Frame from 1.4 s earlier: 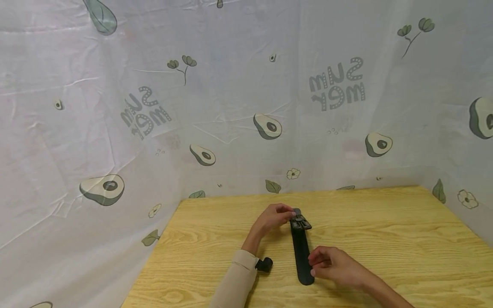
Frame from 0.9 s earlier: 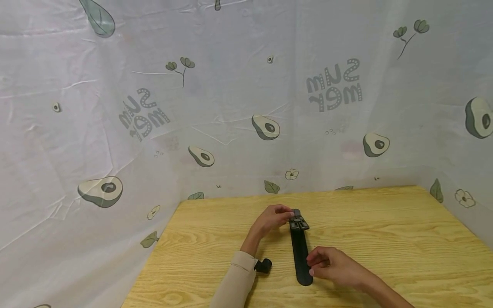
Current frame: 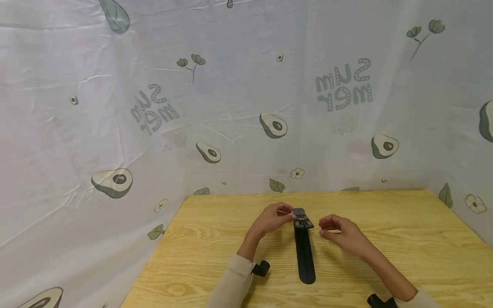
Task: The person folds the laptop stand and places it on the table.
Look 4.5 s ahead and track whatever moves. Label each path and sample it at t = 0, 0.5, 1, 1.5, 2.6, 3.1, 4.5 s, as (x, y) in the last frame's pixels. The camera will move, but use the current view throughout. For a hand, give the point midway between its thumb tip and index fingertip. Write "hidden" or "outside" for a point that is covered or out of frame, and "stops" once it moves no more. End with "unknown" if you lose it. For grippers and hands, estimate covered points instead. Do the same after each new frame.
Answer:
left hand: (288, 213) (285, 218) (291, 220) (292, 218) (292, 220) (292, 224) (291, 234)
right hand: (313, 229) (306, 214) (301, 218) (299, 218) (301, 220) (300, 222) (301, 232)

